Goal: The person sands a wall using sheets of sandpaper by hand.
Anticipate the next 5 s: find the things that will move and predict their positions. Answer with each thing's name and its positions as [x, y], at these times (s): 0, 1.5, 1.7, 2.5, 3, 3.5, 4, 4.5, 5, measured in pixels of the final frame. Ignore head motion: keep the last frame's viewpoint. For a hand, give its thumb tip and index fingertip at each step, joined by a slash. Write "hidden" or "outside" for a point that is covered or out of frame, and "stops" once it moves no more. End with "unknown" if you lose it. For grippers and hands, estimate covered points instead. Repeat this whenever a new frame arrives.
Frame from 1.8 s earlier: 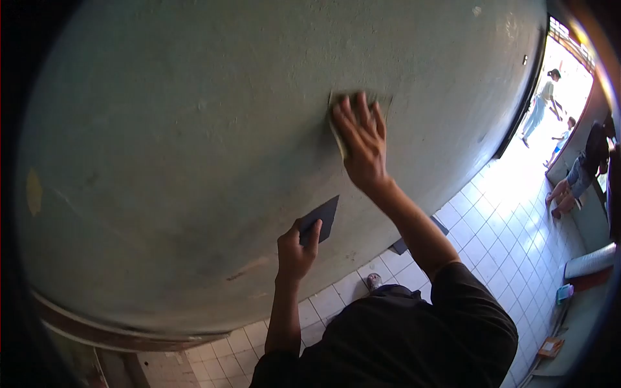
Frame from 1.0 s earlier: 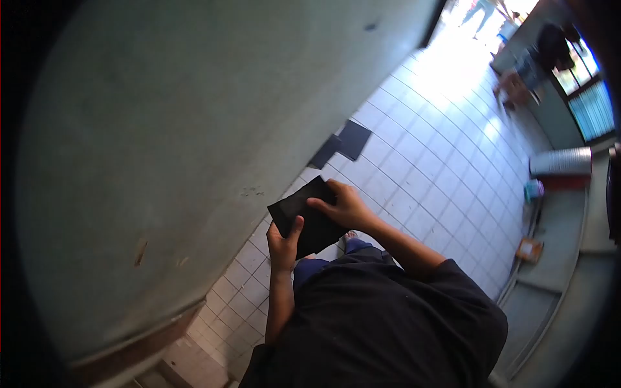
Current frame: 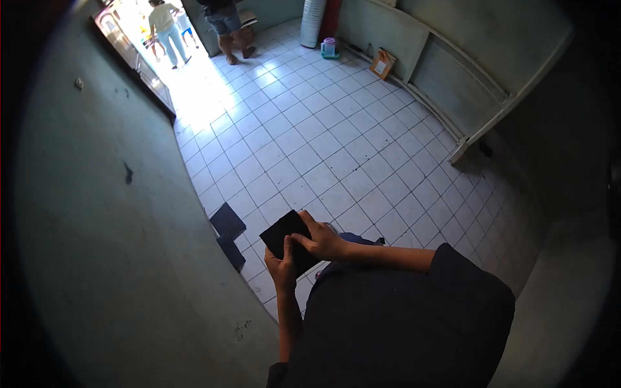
black sandpaper sheet with printed beige backing: [290, 240] [240, 323] [240, 339] [57, 309] hidden hidden hidden hidden hidden
black sandpaper sheet with notched edge: hidden hidden hidden [183, 359] [191, 361] [211, 382] outside outside outside
left hand: [287, 238]/[285, 234] [230, 338]/[229, 327] [234, 363]/[231, 346] [184, 366]/[185, 367] [192, 370]/[194, 370] outside outside outside outside
right hand: [295, 236]/[295, 217] [246, 324]/[230, 309] [242, 341]/[230, 326] [70, 315]/[57, 312] unknown

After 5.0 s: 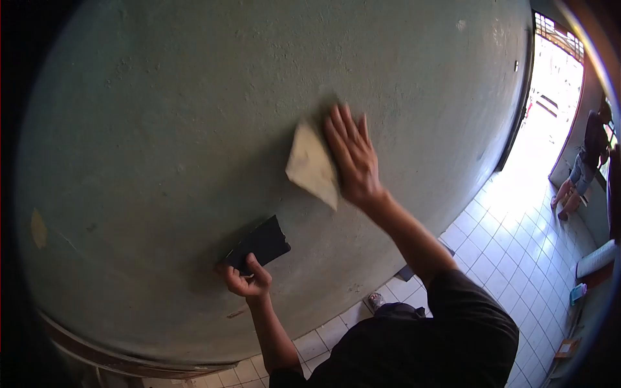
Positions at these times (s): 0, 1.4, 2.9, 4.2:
black sandpaper sheet with printed beige backing: [322, 155] [304, 113] [293, 106] [317, 186]
left hand: [248, 256]/[231, 257] [250, 257]/[230, 258] [250, 254]/[231, 257] [253, 247]/[231, 238]
right hand: [327, 155]/[329, 119] [315, 128]/[313, 89] [308, 117]/[305, 78] [321, 179]/[315, 155]

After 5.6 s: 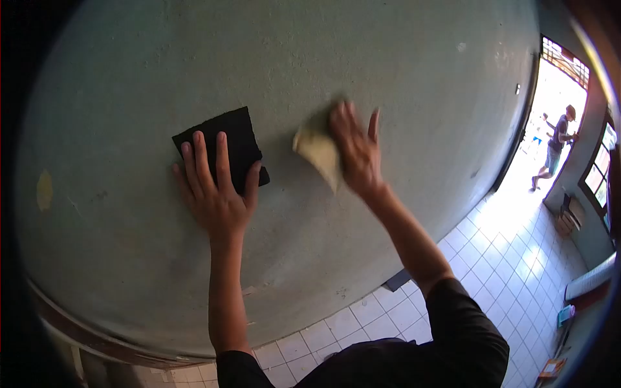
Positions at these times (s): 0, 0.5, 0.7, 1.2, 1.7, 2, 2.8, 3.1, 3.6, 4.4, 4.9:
black sandpaper sheet with printed beige backing: [327, 143] [348, 106] [334, 156] [334, 158] [332, 147] [327, 157] [327, 132] [327, 84] [330, 111] [303, 50] [290, 62]
right hand: [340, 135]/[333, 112] [351, 105]/[357, 74] [339, 155]/[342, 132] [337, 152]/[341, 127] [335, 147]/[336, 122] [330, 148]/[335, 122] [330, 132]/[334, 104] [325, 91]/[334, 57] [326, 115]/[335, 83] [309, 61]/[305, 28] [305, 74]/[299, 39]

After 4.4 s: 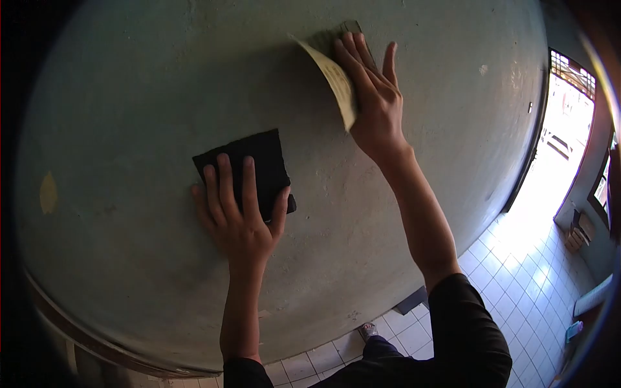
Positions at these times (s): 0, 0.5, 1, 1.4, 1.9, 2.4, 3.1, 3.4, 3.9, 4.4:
black sandpaper sheet with printed beige backing: [338, 72] [324, 84] [440, 199] [430, 197] [424, 214] [411, 191] [397, 204] [452, 178] [453, 178] [428, 179]
right hand: [343, 84]/[340, 47] [338, 98]/[335, 59] [437, 201]/[431, 184] [442, 198]/[424, 183] [430, 215]/[419, 204] [400, 197]/[408, 175] [392, 202]/[399, 184] [439, 180]/[445, 168] [453, 180]/[458, 169] [419, 184]/[429, 162]

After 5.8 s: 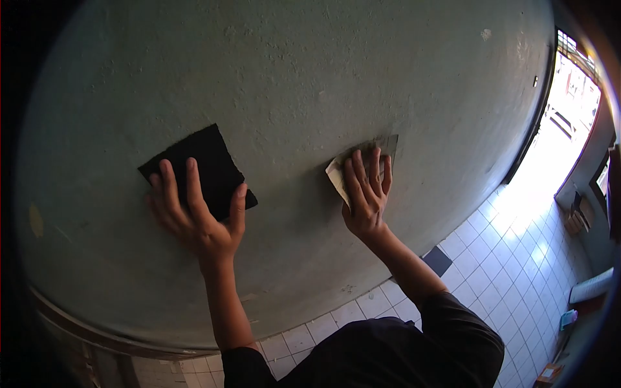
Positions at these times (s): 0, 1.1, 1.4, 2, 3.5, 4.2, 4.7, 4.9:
black sandpaper sheet with printed beige backing: [361, 170] [360, 159] [364, 147] [405, 153] [339, 168] [337, 160] [356, 127] [364, 169]
black sandpaper sheet with notched edge: [198, 176] [198, 180] [198, 181] [198, 179] [197, 180] [211, 187] [250, 193] [251, 191]
left hand: [241, 185]/[191, 161] [242, 196]/[192, 168] [241, 193]/[192, 167] [239, 193]/[191, 168] [242, 195]/[194, 168] [242, 187]/[203, 169] [290, 192]/[243, 174] [288, 188]/[247, 171]
right hand: [349, 186]/[349, 159] [343, 176]/[345, 147] [349, 167]/[351, 138] [398, 154]/[403, 129] [322, 184]/[318, 161] [309, 181]/[308, 156] [327, 151]/[330, 128] [340, 187]/[341, 168]

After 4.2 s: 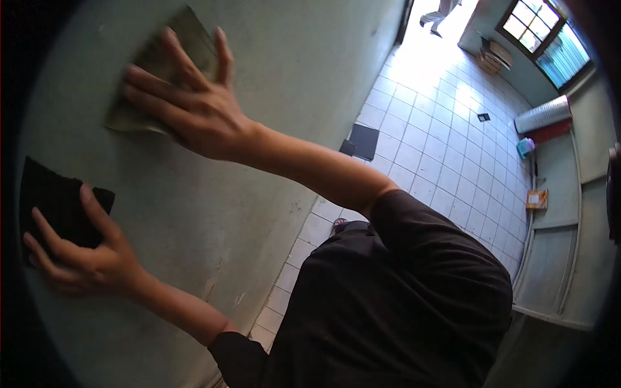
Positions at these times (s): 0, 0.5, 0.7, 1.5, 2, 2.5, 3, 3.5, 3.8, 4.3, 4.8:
black sandpaper sheet with printed beige backing: [165, 78] [171, 31] [211, 70] [213, 18] [206, 74] [179, 62] [172, 90] [191, 116] [181, 114] [184, 122] [189, 94]
black sandpaper sheet with notched edge: [60, 213] [85, 185] [84, 182] [77, 171] [71, 178] [71, 181] [73, 182] [65, 216] [66, 233] [69, 235] [75, 250]
left hand: [86, 186]/[42, 203] [130, 150]/[64, 171] [126, 146]/[66, 165] [109, 148]/[56, 170] [110, 150]/[55, 178] [111, 152]/[54, 179] [114, 152]/[59, 177] [84, 201]/[51, 213] [87, 223]/[56, 238] [98, 212]/[61, 242] [101, 226]/[65, 256]
right hand: [150, 123]/[128, 96] [154, 77]/[138, 50] [195, 107]/[179, 84] [205, 43]/[190, 20] [194, 102]/[179, 80] [176, 100]/[157, 82] [170, 130]/[148, 110] [187, 148]/[168, 131] [177, 150]/[156, 130] [178, 147]/[155, 130] [197, 107]/[160, 99]

